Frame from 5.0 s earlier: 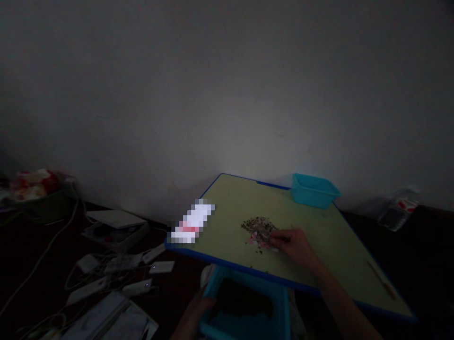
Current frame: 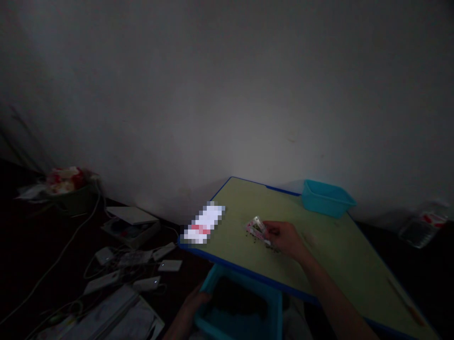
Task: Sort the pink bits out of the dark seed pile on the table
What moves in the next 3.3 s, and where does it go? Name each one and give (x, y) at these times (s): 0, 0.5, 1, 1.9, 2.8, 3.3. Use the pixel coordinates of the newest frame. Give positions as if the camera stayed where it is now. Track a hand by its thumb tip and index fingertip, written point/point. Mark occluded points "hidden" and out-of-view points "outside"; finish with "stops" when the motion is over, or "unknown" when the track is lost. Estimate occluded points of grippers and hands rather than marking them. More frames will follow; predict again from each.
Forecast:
pink and white patterned card: (258, 230) (256, 228) (255, 231) (255, 236) (252, 236) (250, 238)
left hand: (213, 294)/(214, 287) (212, 294)/(216, 285) (212, 295)/(218, 284) (214, 294)/(222, 280) unknown

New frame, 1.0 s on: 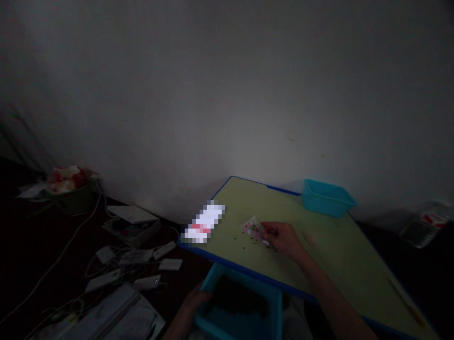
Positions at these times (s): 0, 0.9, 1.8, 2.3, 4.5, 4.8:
pink and white patterned card: (255, 230) (255, 236) (253, 235) (250, 237) (249, 256) (285, 244)
right hand: (266, 236)/(257, 228) (266, 241)/(258, 233) (263, 240)/(255, 231) (261, 242)/(252, 232) (265, 260)/(255, 254) (302, 251)/(295, 243)

